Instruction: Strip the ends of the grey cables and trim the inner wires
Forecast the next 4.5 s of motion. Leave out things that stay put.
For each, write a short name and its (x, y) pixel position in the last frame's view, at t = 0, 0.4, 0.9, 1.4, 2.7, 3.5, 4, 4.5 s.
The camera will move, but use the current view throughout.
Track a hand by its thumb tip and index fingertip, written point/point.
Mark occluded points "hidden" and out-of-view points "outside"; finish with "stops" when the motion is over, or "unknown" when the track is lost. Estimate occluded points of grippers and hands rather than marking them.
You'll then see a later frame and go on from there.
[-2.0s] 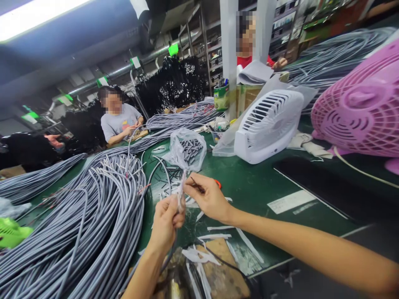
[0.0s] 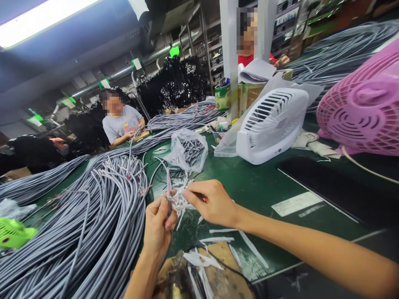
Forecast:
grey cable: (170, 203) (174, 201) (174, 201) (177, 210) (146, 229) (168, 213) (160, 208) (168, 218)
thin metal blade tool: (196, 194) hidden hidden hidden hidden (184, 207) (188, 203) (191, 200)
left hand: (171, 199)/(177, 194) (175, 200)/(180, 196) (174, 200)/(177, 202) (177, 201)/(180, 210) (143, 226)/(157, 229) (168, 198)/(169, 203) (154, 189)/(157, 196) (169, 204)/(172, 199)
right hand: (184, 194)/(197, 206) (180, 199)/(194, 213) (180, 199)/(188, 214) (183, 194)/(193, 211) (222, 126)/(243, 155) (175, 202)/(172, 209) (182, 228)/(169, 229) (180, 196)/(170, 190)

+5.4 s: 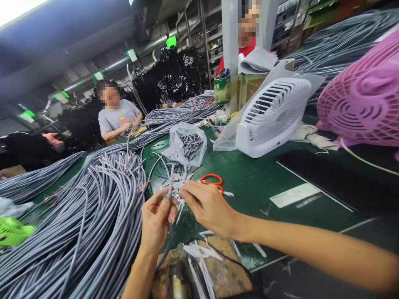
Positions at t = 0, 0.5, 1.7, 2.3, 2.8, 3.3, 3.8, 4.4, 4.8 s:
grey cable: (170, 203) (171, 205) (173, 217) (175, 216) (175, 213) (171, 207) (172, 207) (176, 202) (165, 202)
thin metal blade tool: hidden hidden (190, 180) hidden hidden (196, 179) (198, 184) (190, 196) (190, 213)
left hand: (172, 198)/(172, 189) (175, 203)/(162, 195) (176, 204)/(167, 219) (180, 204)/(162, 215) (175, 204)/(159, 217) (170, 202)/(160, 205) (176, 204)/(164, 193) (185, 206)/(173, 194) (166, 193)/(167, 197)
right hand: (181, 191)/(181, 201) (178, 193)/(183, 208) (174, 198)/(172, 172) (174, 201)/(172, 190) (186, 172)/(189, 174) (181, 185)/(180, 184) (184, 185)/(191, 194) (183, 195)/(179, 201) (183, 208)/(177, 220)

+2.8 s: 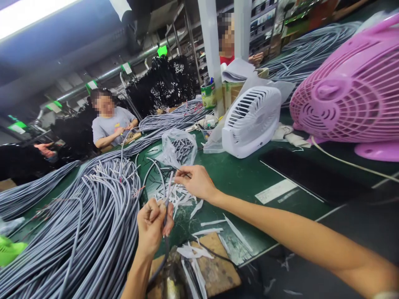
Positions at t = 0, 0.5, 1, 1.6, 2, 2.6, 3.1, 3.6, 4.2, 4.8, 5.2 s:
grey cable: (166, 216) (161, 211) (162, 210) (167, 205) (156, 206) (163, 229) (166, 229) (167, 230) (169, 225) (162, 216) (160, 212)
thin metal blade tool: hidden (184, 183) (185, 187) (181, 199) (180, 215) (182, 192) (181, 192) (179, 193) (181, 204) (183, 201) (181, 195)
left hand: (165, 207)/(151, 221) (159, 206)/(151, 209) (165, 207)/(155, 198) (176, 208)/(165, 198) (156, 197)/(158, 202) (164, 200)/(168, 209) (162, 199)/(167, 206) (159, 199)/(162, 206) (158, 198)/(162, 204) (156, 203)/(155, 197) (153, 210)/(155, 199)
right hand: (177, 176)/(179, 178) (170, 189)/(170, 188) (172, 189)/(180, 197) (174, 198)/(171, 204) (173, 211)/(168, 223) (170, 194)/(168, 197) (172, 193)/(176, 199) (173, 194)/(176, 200) (168, 213)/(172, 220) (172, 203)/(162, 206) (171, 197)/(168, 200)

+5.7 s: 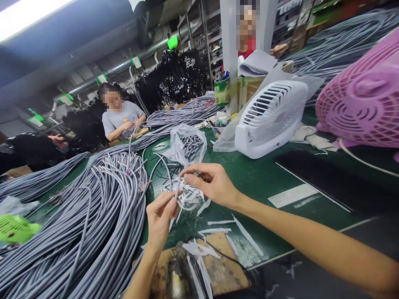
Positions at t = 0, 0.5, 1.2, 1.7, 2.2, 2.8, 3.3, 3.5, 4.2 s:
thin metal blade tool: (201, 175) (195, 183) (193, 191) (194, 190) (198, 192) (193, 189) (190, 186) hidden hidden
left hand: (176, 198)/(181, 193) (182, 194)/(185, 192) (179, 201)/(189, 203) (175, 199)/(180, 195) (169, 199)/(173, 192) (169, 199)/(173, 193) (171, 203)/(176, 196) (172, 203)/(177, 198) (170, 205)/(177, 206)
right hand: (183, 175)/(181, 180) (187, 184)/(186, 189) (178, 191)/(201, 199) (178, 188)/(198, 198) (182, 185)/(191, 201) (184, 187)/(184, 194) (184, 185)/(179, 183) (188, 190)/(183, 192) (187, 196)/(183, 196)

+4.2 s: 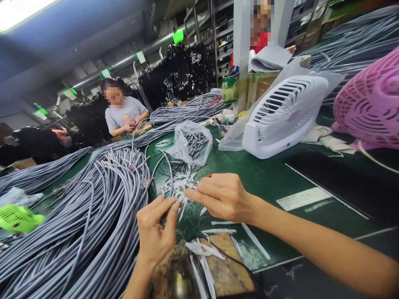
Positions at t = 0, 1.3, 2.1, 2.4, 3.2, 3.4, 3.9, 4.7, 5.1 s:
grey cable: (177, 203) (174, 202) (174, 200) (179, 202) (167, 186) (177, 188) (179, 190) (164, 185) (155, 184)
red-handled scissors: (209, 176) (209, 176) (209, 176) (209, 176) (209, 176) (209, 176) (209, 176) (202, 166) (200, 162)
thin metal blade tool: hidden (197, 192) (197, 194) (198, 183) (205, 173) (193, 192) (194, 200) (204, 214) (204, 214)
left hand: (175, 203)/(182, 205) (173, 203)/(179, 204) (174, 198)/(178, 194) (176, 202)/(182, 201) (167, 189)/(167, 178) (177, 192)/(178, 183) (176, 192)/(183, 188) (167, 185)/(167, 181) (158, 184)/(161, 184)
right hand: (195, 195)/(189, 195) (183, 197)/(181, 201) (187, 200)/(188, 205) (188, 191)/(186, 195) (189, 180)/(184, 180) (183, 192)/(183, 195) (187, 195)/(196, 210) unknown

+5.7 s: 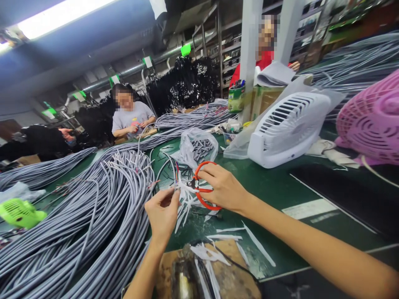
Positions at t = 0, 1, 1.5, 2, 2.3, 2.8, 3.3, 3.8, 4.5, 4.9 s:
grey cable: (174, 191) (191, 193) (185, 184) (185, 188) (181, 196) (186, 193) (187, 196) (173, 194) (176, 199) (177, 198)
red-handled scissors: (199, 188) (209, 178) (207, 185) (206, 187) (205, 188) (207, 185) (209, 179) (202, 198) (200, 200) (203, 201)
left hand: (179, 190)/(178, 189) (198, 194)/(191, 180) (186, 184)/(184, 178) (188, 186)/(188, 187) (185, 187)/(182, 187) (194, 189)/(192, 194) (192, 197)/(187, 196) (172, 200)/(175, 208) (177, 200)/(177, 204) (180, 198)/(180, 202)
right hand: (196, 184)/(196, 180) (195, 185)/(200, 182) (196, 189)/(199, 188) (197, 191)/(199, 190) (197, 193)/(201, 193) (192, 186)/(202, 189) (190, 188)/(201, 187) (186, 199)/(198, 198) (188, 201)/(198, 201) (195, 196)/(202, 201)

